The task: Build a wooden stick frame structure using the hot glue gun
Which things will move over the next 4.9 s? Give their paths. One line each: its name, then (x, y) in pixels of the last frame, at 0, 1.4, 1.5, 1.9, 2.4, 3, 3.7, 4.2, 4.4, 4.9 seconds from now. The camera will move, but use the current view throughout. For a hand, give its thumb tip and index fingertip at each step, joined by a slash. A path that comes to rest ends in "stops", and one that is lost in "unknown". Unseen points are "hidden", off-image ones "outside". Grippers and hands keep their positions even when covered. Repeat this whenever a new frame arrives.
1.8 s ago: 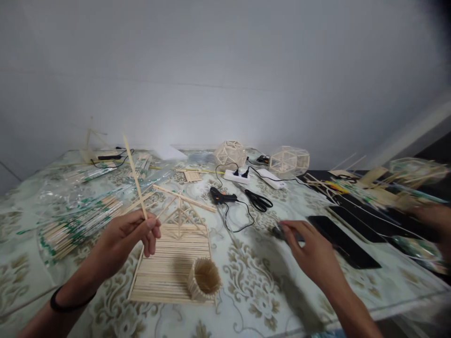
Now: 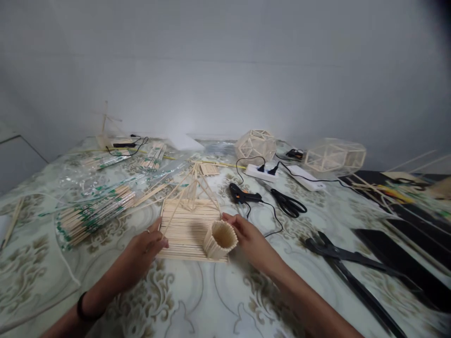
long wooden stick: (161, 216) (162, 222) (167, 224) (159, 225) (165, 222) (169, 226) stops
black hot glue gun: (243, 194) (243, 194) (245, 195) (253, 193) (303, 207) (239, 264) (237, 266) stops
wooden stick model with base, frame and cup: (194, 223) (189, 208) stops
left hand: (167, 236)/(166, 250) (189, 240)/(190, 253) (189, 240)/(189, 253) (192, 244)/(189, 259) (185, 231)/(190, 249) (190, 236)/(195, 254) (189, 236)/(193, 253) (189, 236)/(192, 252) stops
right hand: (223, 221)/(227, 229) (246, 204)/(239, 205) (251, 200)/(243, 196) (256, 199)/(252, 191) (276, 205)/(280, 214) (222, 273)/(237, 274) stops

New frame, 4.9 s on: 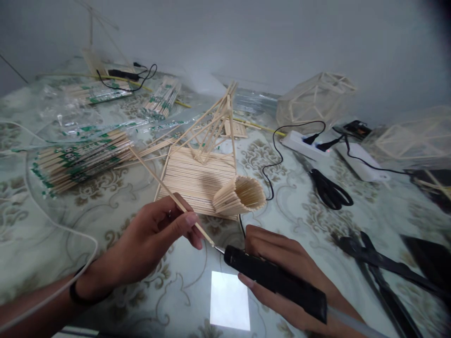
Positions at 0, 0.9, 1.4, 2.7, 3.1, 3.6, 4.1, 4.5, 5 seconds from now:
long wooden stick: (172, 196) (165, 190) (168, 190) (169, 192) (169, 191) (171, 195) (176, 199) (180, 201) (183, 207)
black hot glue gun: (273, 279) (326, 195) (320, 212) stops
short wooden stick piece: hidden hidden hidden (215, 246) (212, 247) (211, 251) (210, 257) stops
left hand: (199, 214)/(199, 234) (191, 207)/(188, 226) (194, 207)/(190, 230) (200, 221)/(194, 241) stops
right hand: (237, 266)/(264, 282) (330, 211)/(327, 201) (254, 190)/(245, 191) (213, 254)/(220, 240) (208, 253)/(217, 244) (212, 251)/(208, 244) (206, 261)/(201, 249) (206, 261)/(199, 252) (205, 262)/(200, 254)

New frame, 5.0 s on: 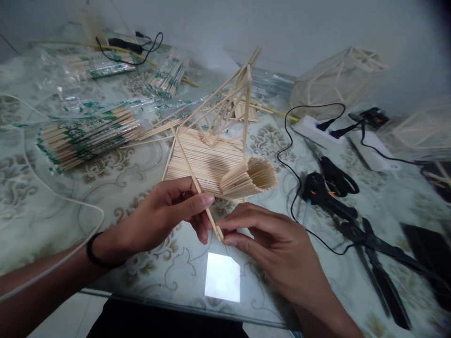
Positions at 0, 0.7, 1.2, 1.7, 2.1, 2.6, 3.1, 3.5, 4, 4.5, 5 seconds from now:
long wooden stick: (195, 183) (197, 185) (198, 186) (198, 186) (186, 171) (178, 168) (192, 180) (196, 185) stops
black hot glue gun: (326, 196) (326, 196) (326, 196) (326, 196) (326, 196) (329, 185) (352, 273) (265, 263) (257, 264) (255, 262) (256, 256)
short wooden stick piece: (220, 233) (219, 234) (219, 235) (216, 235) (208, 220) (203, 220) (198, 235) (195, 244) stops
left hand: (215, 197)/(207, 217) (214, 197)/(205, 219) (214, 197)/(208, 218) (215, 197)/(205, 218) (204, 185)/(196, 207) (200, 181)/(190, 205) (208, 189)/(190, 213) (213, 200)/(194, 221) (210, 198)/(192, 219) stops
right hand: (217, 235)/(213, 227) (215, 236)/(210, 226) (215, 237)/(209, 226) (215, 237)/(208, 229) (389, 188)/(364, 185) (328, 200)/(328, 189) (333, 307)/(293, 252) (235, 299)/(235, 267) (222, 287)/(219, 272) (224, 281)/(222, 273) (225, 266)/(216, 243)

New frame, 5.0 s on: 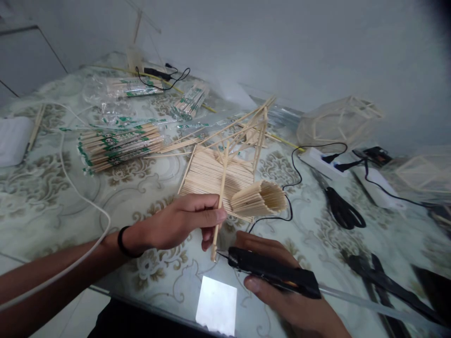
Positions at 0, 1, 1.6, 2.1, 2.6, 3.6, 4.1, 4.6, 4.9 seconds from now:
long wooden stick: (221, 201) (221, 207) (224, 228) (219, 204) (215, 194) (175, 138) (178, 143) (185, 145) (163, 148)
black hot glue gun: (272, 271) (284, 276) (343, 276) (350, 216) (342, 231) stops
short wooden stick piece: (214, 253) (209, 259) (208, 274) (213, 256) (217, 246) (193, 184) (195, 183) (199, 190) (214, 205)
left hand: (231, 215)/(213, 231) (234, 218)/(210, 236) (237, 236)/(209, 251) (230, 215)/(207, 234) (227, 205)/(206, 227) (186, 150)/(180, 181) (188, 156)/(182, 184) (196, 159)/(186, 187) (209, 178)/(203, 196)
right hand: (241, 279)/(232, 256) (256, 291)/(249, 275) (316, 296)/(276, 259) (337, 230)/(338, 223) (319, 176)/(307, 179) (229, 132)/(228, 126) unknown

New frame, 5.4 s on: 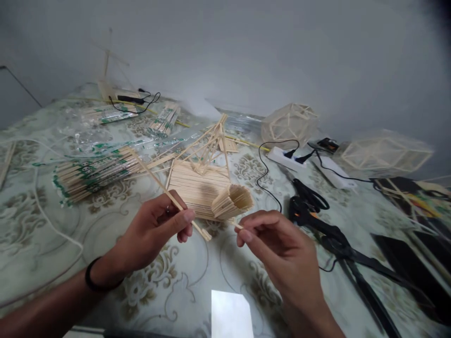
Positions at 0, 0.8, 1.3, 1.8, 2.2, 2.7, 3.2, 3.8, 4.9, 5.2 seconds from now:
long wooden stick: (173, 199) (34, 153) (29, 200) (49, 183) (186, 201) (195, 216) (198, 218) (200, 220) (158, 193) (156, 195)
long wooden stick: hidden hidden hidden (141, 161) (217, 222) (212, 220) (211, 219) (209, 222) (162, 183) (160, 189)
short wooden stick piece: (207, 235) (105, 203) (69, 245) (101, 248) (183, 261) (185, 278) (185, 279) (182, 283) (190, 228) (195, 226)
left hand: (194, 211)/(186, 228) (89, 177)/(90, 192) (49, 216)/(63, 235) (81, 209)/(92, 225) (195, 232)/(180, 246) (201, 245)/(187, 257) (202, 248)/(194, 262) (203, 250)/(191, 264) (181, 205)/(178, 222) (179, 209)/(177, 219)
right hand: (236, 229)/(240, 227) (269, 218)/(262, 211) (127, 176)/(127, 169) (129, 165)/(138, 169) (217, 216)/(213, 217) (212, 216)/(211, 216) (209, 217)/(210, 216) (207, 217)/(209, 216) (189, 233)/(192, 223) (193, 230)/(195, 225)

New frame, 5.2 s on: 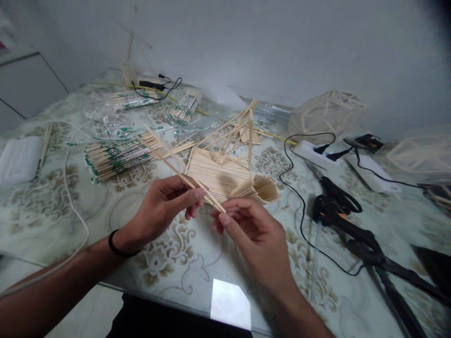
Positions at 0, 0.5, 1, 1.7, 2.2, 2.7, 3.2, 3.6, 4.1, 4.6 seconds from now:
long wooden stick: (182, 177) (180, 182) (175, 182) (175, 190) (167, 192) (169, 193) (170, 192) (166, 193) (164, 190) (163, 185)
long wooden stick: (187, 171) (183, 176) (178, 179) (178, 184) (169, 188) (171, 188) (172, 188) (167, 188) (166, 186) (166, 179)
left hand: (205, 191)/(201, 202) (205, 194)/(201, 208) (204, 192)/(208, 193) (211, 203)/(213, 199) (219, 216)/(216, 215) (224, 220)/(218, 218) (222, 218)/(217, 215) (221, 219)/(223, 221) (218, 216)/(214, 214) (211, 207)/(210, 209)
right hand: (218, 213)/(220, 209) (224, 212)/(226, 208) (229, 207)/(230, 214) (228, 211)/(236, 217) (219, 216)/(229, 225) (217, 218)/(230, 229) (219, 219)/(232, 230) (217, 222)/(231, 230) (219, 217)/(221, 220) (222, 209)/(221, 220)

